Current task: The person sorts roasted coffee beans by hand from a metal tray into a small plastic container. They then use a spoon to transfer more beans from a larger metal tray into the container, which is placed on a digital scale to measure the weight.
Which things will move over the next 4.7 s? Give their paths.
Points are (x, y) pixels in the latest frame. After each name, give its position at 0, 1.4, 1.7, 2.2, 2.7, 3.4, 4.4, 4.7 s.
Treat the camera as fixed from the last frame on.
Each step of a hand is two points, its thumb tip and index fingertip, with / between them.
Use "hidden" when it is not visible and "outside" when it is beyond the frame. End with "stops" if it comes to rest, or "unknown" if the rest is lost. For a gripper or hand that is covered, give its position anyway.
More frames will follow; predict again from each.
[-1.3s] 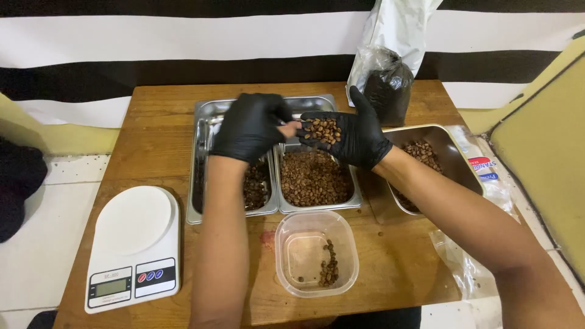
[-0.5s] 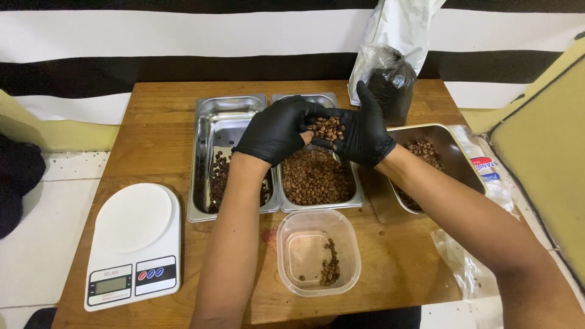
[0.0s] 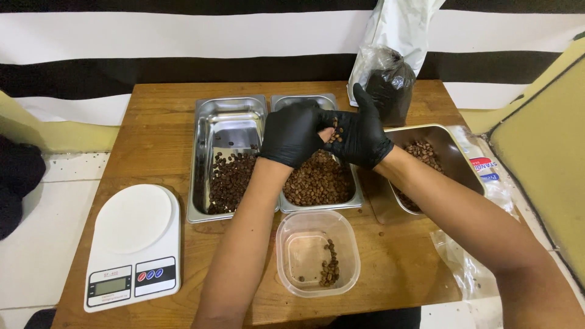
handful of roasted coffee beans: (334, 131) (332, 130) (333, 130) (326, 129) (321, 133) (324, 133) (324, 129) (323, 135)
left hand: (340, 126)/(324, 122) (326, 119)/(306, 132) (332, 125)/(317, 121) (243, 148)/(242, 139) (277, 121)/(278, 111) (312, 124)/(301, 116) (300, 120)/(289, 114) (263, 136)/(260, 127)

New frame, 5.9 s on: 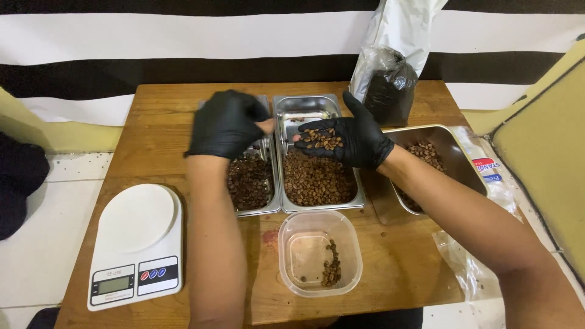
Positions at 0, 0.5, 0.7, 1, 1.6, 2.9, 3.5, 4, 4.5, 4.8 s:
white digital kitchen scale: (137, 245) (137, 245) (137, 245) (137, 245) (137, 245) (137, 245) (137, 245) (142, 255) (264, 310) (293, 296)
small clear plastic container: (320, 253) (320, 253) (320, 253) (320, 253) (320, 253) (320, 253) (320, 253) (326, 259) (358, 236) (324, 241)
left hand: (275, 127)/(267, 116) (306, 141)/(307, 132) (297, 134)/(298, 127) (311, 128)/(304, 125) (299, 132)/(303, 121) (324, 216)/(322, 201) (118, 278)/(71, 218) (157, 267)/(137, 191) (279, 323)/(261, 236) (313, 327)/(278, 231)
right hand: (346, 87)/(304, 122) (351, 85)/(309, 118) (349, 81)/(306, 114) (347, 81)/(305, 115) (360, 81)/(312, 109) (317, 156)/(310, 154) (355, 226)/(360, 223) (351, 259)/(347, 236) (398, 240)/(379, 216) (352, 243)/(348, 219)

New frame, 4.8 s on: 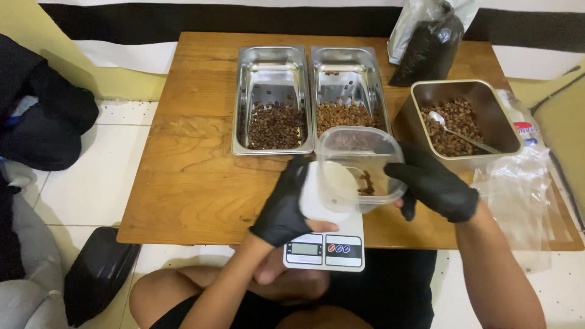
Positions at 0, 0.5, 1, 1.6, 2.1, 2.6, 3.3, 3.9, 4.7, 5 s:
white digital kitchen scale: (325, 216) (336, 209) (335, 213) (335, 218) (337, 210) stops
small clear plastic container: (359, 170) (337, 172) stops
long metal spoon: (463, 134) (463, 134) (463, 134) (463, 134) (470, 129) (502, 112) (529, 140) outside (566, 164) outside
deep square metal tin of beans: (458, 125) (458, 125) (458, 125) (458, 125) (458, 125) (458, 125) (468, 129) (474, 149) (465, 150) (465, 150)
clear empty plastic bags: (514, 203) (514, 203) (514, 203) (514, 203) (514, 203) (514, 203) (514, 203) (514, 203) (502, 232) (533, 197)
left hand: (345, 234)/(317, 158) (335, 222)/(304, 163) (335, 225)/(307, 167) (324, 226)/(312, 175) (303, 225)/(287, 165) (330, 300)/(338, 288) (474, 161)/(472, 164) (471, 188)/(475, 190) (529, 280)/(501, 260) (556, 256)/(555, 250)
right hand: (387, 170)/(383, 154) (374, 161)/(377, 154) (354, 257)/(348, 246) (411, 235)/(409, 221) (475, 146)/(493, 118) (524, 117)/(533, 113) (550, 133)/(555, 137) outside (573, 155)/(570, 160) outside

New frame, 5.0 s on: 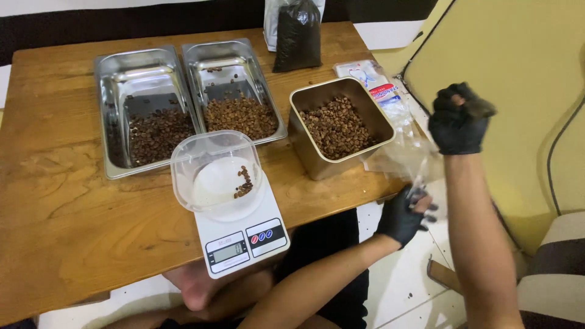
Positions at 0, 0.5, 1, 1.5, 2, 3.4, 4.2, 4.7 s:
long metal spoon: (470, 103) (462, 116) (465, 174) (449, 152) (443, 134) (398, 114) (395, 117) (372, 91)
clear empty plastic bags: (403, 155) (426, 158) (420, 160) (414, 146) (412, 144) (360, 130) stops
left hand: (426, 199)/(425, 194) (410, 187)/(391, 147) (414, 191)/(383, 156) (416, 189)/(399, 147) (414, 189)/(402, 153) (189, 156)/(200, 135) (195, 147)/(195, 142) (151, 195)/(123, 128)
right hand: (466, 89)/(468, 99) (478, 107)/(475, 108) (480, 168)/(477, 164) (459, 139)/(451, 141) (436, 136)/(444, 137) (416, 99)/(411, 100) (408, 106)/(398, 111) (390, 78)/(387, 77)

